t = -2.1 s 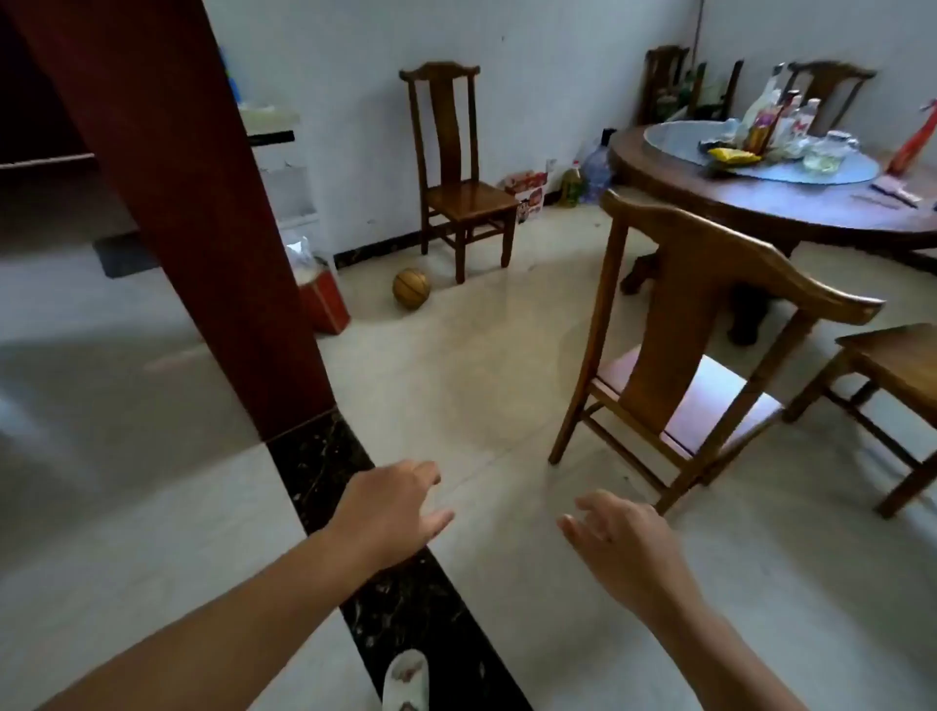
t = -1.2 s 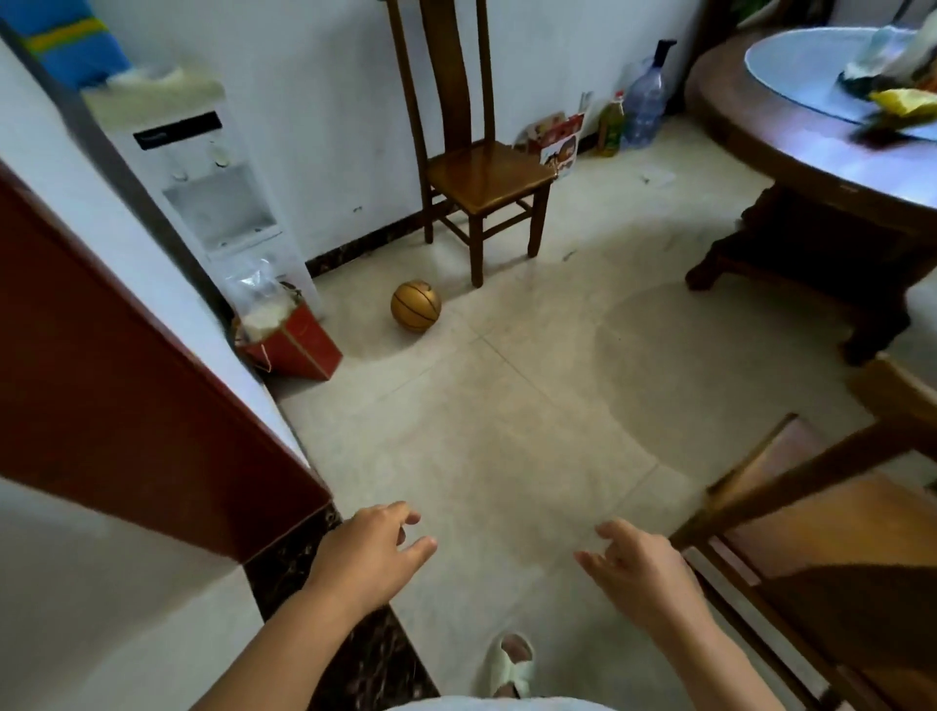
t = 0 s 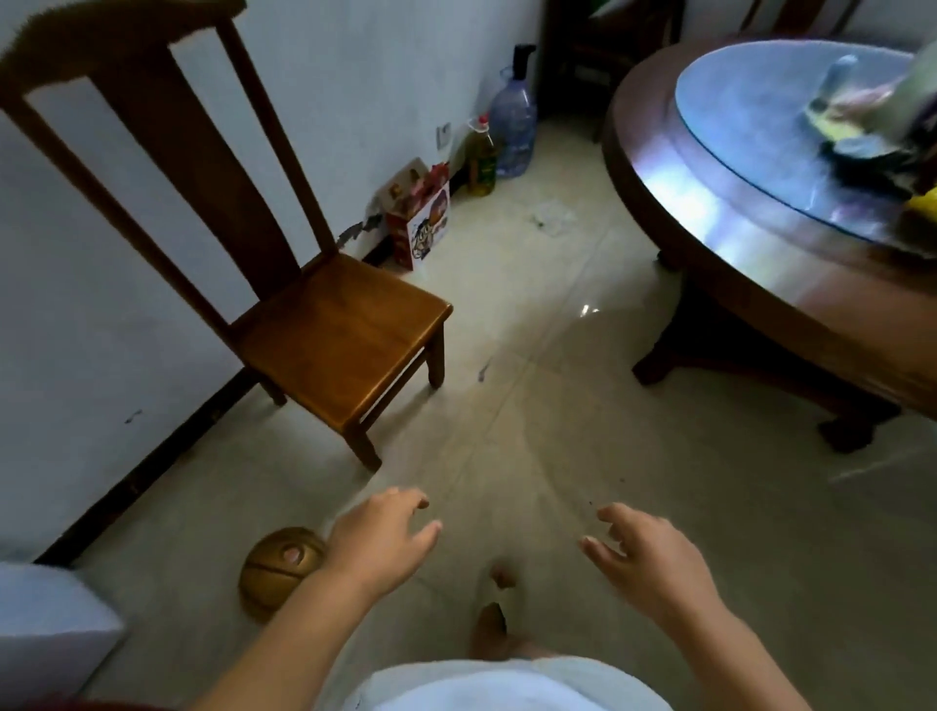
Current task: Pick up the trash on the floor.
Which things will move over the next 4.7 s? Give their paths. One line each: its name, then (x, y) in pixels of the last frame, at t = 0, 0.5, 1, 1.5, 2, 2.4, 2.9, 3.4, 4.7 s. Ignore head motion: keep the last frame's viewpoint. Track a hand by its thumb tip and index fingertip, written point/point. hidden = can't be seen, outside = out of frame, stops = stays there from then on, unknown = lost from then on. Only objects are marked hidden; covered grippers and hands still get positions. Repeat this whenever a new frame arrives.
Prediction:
small purple wrapper: (483, 372) (483, 372) (483, 372) (483, 372) (475, 373) (490, 312) (514, 178) (519, 111) (573, 189)
left hand: (446, 512)/(436, 485) (453, 269)/(447, 262) (457, 239)/(455, 240) (474, 321)/(477, 319) (459, 343)/(460, 343) (476, 302)/(475, 301) (486, 180)/(484, 180) (492, 103)/(490, 106) (555, 202)/(566, 194)
right hand: (574, 528)/(589, 506) (517, 278)/(527, 273) (486, 242)/(494, 244) (487, 335)/(488, 334) (487, 369)/(479, 363) (491, 310)/(491, 309) (511, 176)/(512, 170) (510, 103)/(510, 100) (567, 182)/(572, 183)

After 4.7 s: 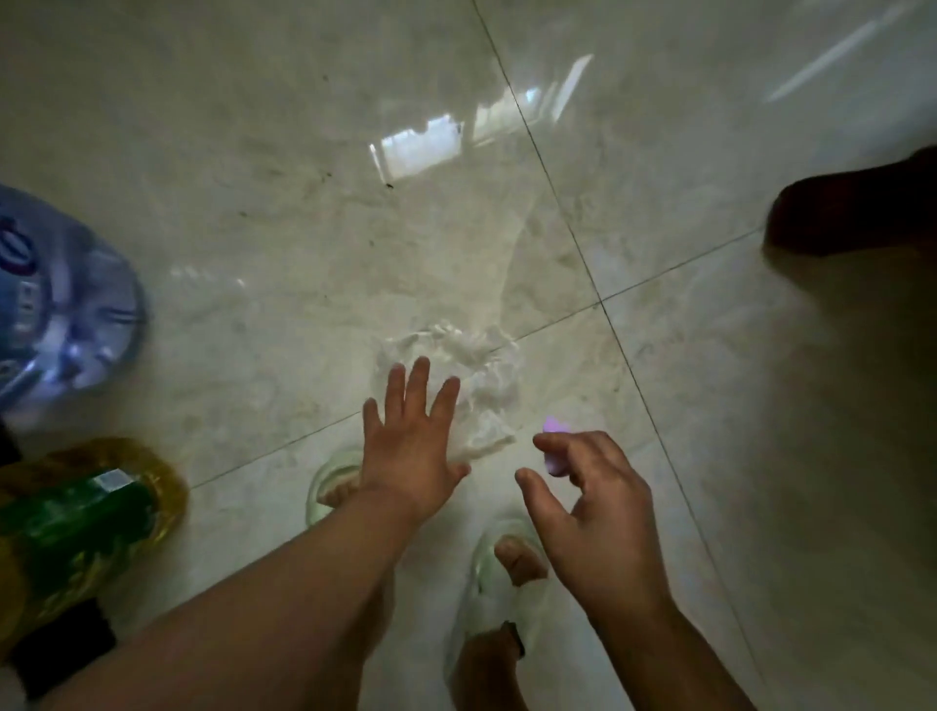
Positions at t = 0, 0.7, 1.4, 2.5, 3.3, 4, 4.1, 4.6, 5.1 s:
small purple wrapper: (556, 446) (543, 415) hidden hidden hidden hidden hidden hidden outside
clear plastic bag: (461, 384) (446, 391) hidden hidden hidden hidden hidden hidden outside
left hand: (474, 452)/(451, 363) (407, 393)/(416, 364) unknown
right hand: (520, 465)/(526, 428) (500, 435)/(509, 404) unknown

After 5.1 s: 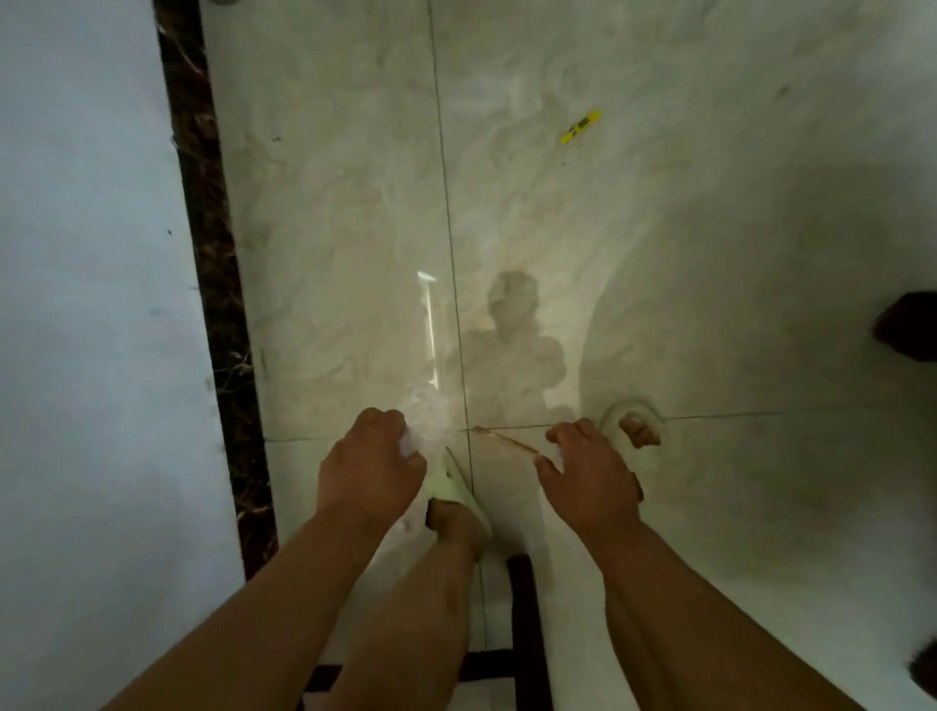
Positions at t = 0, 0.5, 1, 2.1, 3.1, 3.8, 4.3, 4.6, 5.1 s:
small purple wrapper: (590, 451) (519, 419) hidden outside (598, 99) outside outside outside hidden
clear plastic bag: (426, 419) (459, 425) (450, 435) (387, 62) (534, 74) (541, 44) outside outside hidden
thin wooden stick: (507, 440) (499, 435) (498, 432) outside hidden (594, 81) outside outside hidden
yellow wrapper strip: (581, 126) (581, 126) (581, 126) (581, 126) (581, 126) (591, 63) outside outside hidden
left hand: (408, 436)/(400, 451) (452, 433)/(446, 440) (441, 443)/(438, 449) (364, 101)/(346, 99) (527, 67)/(523, 72) (541, 43)/(537, 32) outside outside unknown
right hand: (532, 448)/(542, 429) (510, 439)/(512, 422) (510, 438)/(516, 430) outside (590, 100)/(594, 85) (604, 70)/(607, 74) outside outside unknown

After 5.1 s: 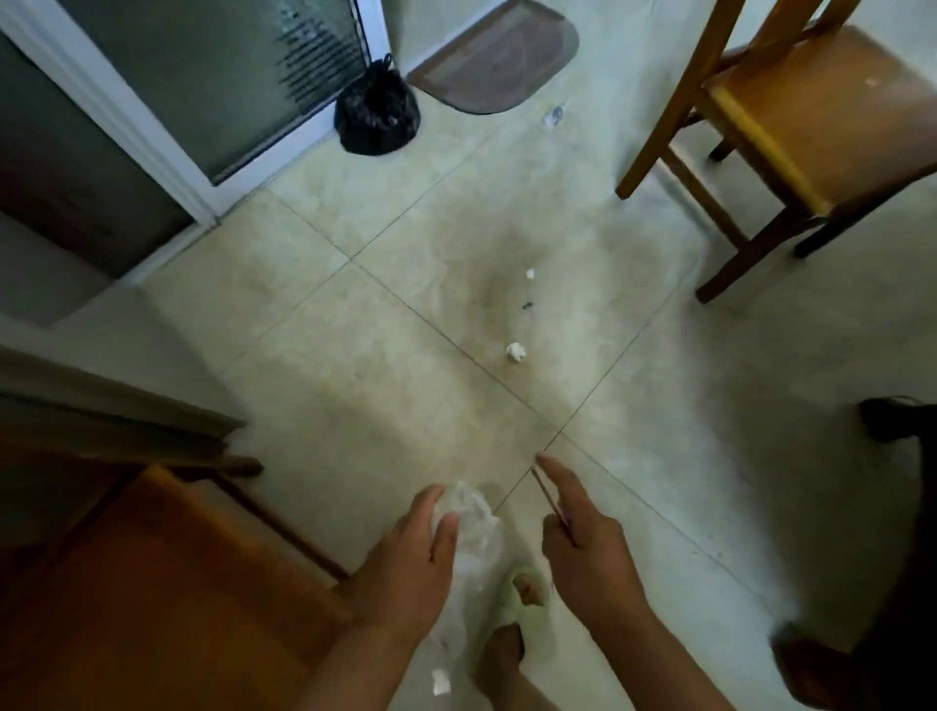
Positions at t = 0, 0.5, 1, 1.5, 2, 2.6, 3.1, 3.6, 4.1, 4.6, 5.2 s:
small purple wrapper: (541, 497) (581, 262) (562, 317) (553, 345) (546, 339) (547, 328) (550, 310) (555, 311) (602, 159) hidden hidden
clear plastic bag: (467, 550) (498, 382) (503, 339) (494, 414) (496, 397) (509, 370) (504, 340) (505, 344) (524, 257) (535, 111) (505, 7)
thin wooden stick: (550, 498) (582, 256) (577, 259) (550, 337) (545, 330) (546, 320) (548, 302) (554, 303) (599, 150) outside outside
yellow wrapper strip: (546, 478) (598, 251) (586, 263) (558, 340) (552, 334) (553, 323) (556, 306) (562, 306) (610, 153) outside outside
crumpled white tissue: (515, 352) (515, 352) (515, 352) (518, 355) (510, 340) (526, 316) (527, 284) (522, 289) (544, 167) outside outside
small dark scrap: (527, 305) (527, 305) (527, 305) (527, 305) (527, 305) (532, 309) (532, 280) hidden hidden hidden hidden
left hand: (454, 502)/(449, 475) (501, 264)/(507, 268) (529, 262)/(510, 263) (521, 352)/(529, 335) (522, 332)/(513, 330) (533, 306)/(530, 306) (532, 278)/(531, 277) (528, 280)/(529, 277) (552, 146)/(555, 149) outside outside
right hand: (552, 517)/(529, 451) (554, 247)/(567, 260) (575, 255)/(598, 248) (544, 335)/(568, 327) (539, 328)/(562, 321) (540, 318)/(562, 311) (543, 302)/(565, 293) (548, 302)/(570, 294) (586, 151)/(618, 139) outside outside

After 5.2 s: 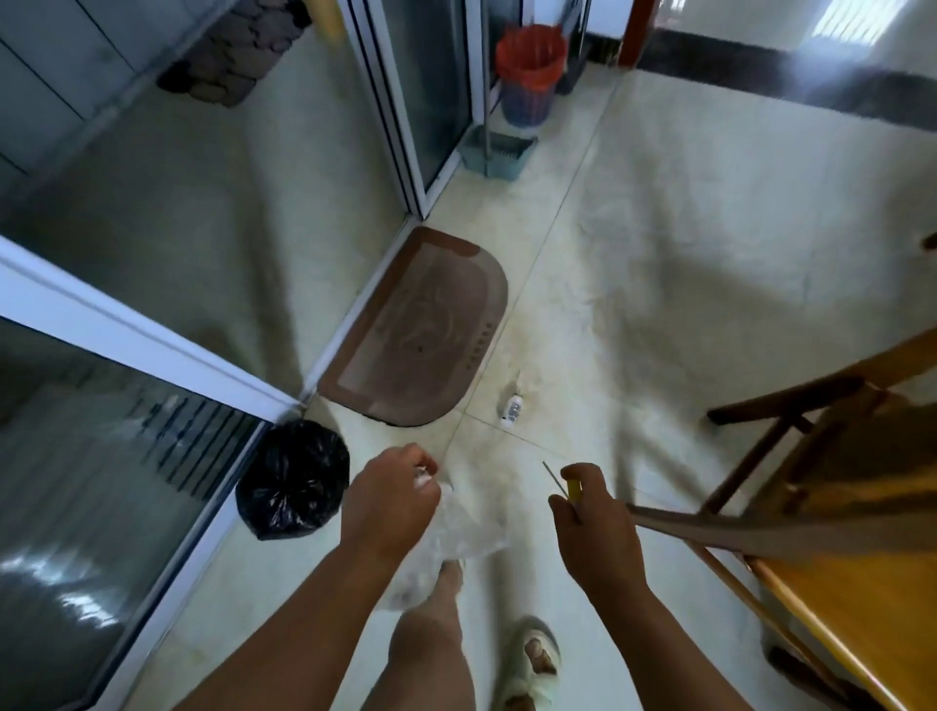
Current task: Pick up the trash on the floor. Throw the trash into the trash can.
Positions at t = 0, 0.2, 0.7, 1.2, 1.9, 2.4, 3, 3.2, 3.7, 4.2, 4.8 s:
clear plastic bag: (444, 542) (430, 461) (503, 228) (545, 82) (542, 41) (530, 64) (532, 60) (532, 60) (532, 60) hidden hidden
thin wooden stick: (556, 481) (534, 368) (600, 89) outside outside outside hidden hidden hidden hidden hidden
yellow wrapper strip: (574, 490) (551, 377) (611, 97) outside outside outside hidden hidden hidden hidden hidden
crumpled white tissue: (422, 478) (406, 370) (511, 89) outside outside outside hidden hidden hidden hidden hidden
left hand: (427, 476)/(439, 466) (409, 366)/(417, 361) (514, 87)/(521, 89) outside outside outside outside outside (627, 32)/(606, 50) (601, 197)/(590, 221) (604, 368)/(607, 385)
right hand: (556, 496)/(566, 474) (534, 378)/(543, 361) (593, 101)/(604, 89) outside outside outside outside outside (614, 3)/(595, 11) (567, 180)/(552, 195) (540, 382)/(533, 391)

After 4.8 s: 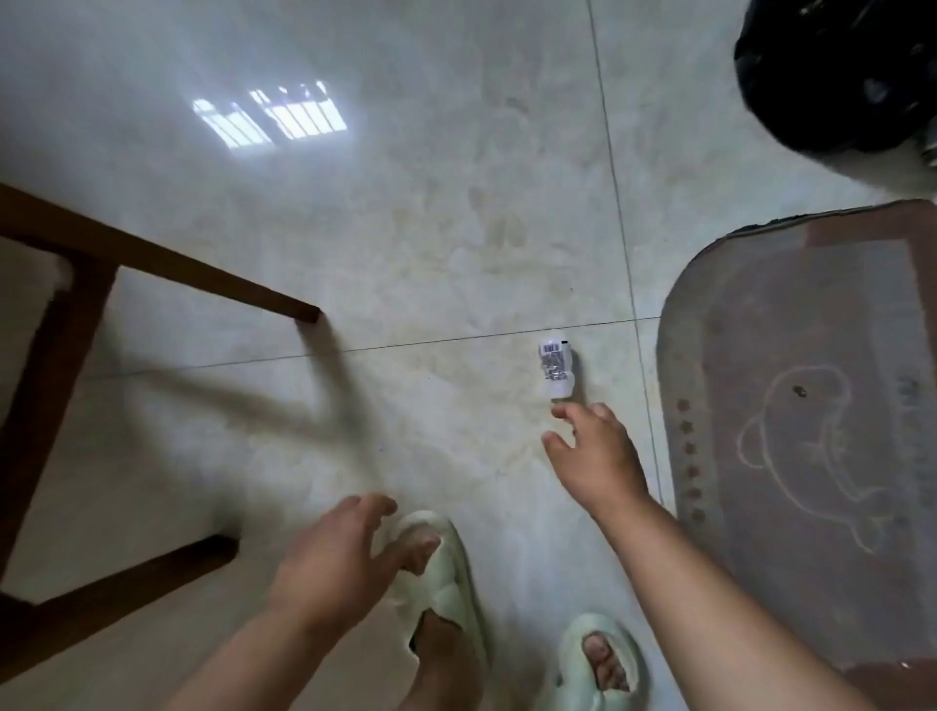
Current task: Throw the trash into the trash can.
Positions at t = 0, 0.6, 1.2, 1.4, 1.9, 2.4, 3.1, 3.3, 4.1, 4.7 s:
small white drink bottle with straw: (556, 367) (538, 366) outside outside hidden hidden hidden hidden hidden hidden
left hand: (425, 532)/(404, 494) (403, 491)/(396, 463) outside outside unknown
right hand: (549, 427)/(552, 405) (524, 394)/(517, 376) outside/(359, 696) outside unknown

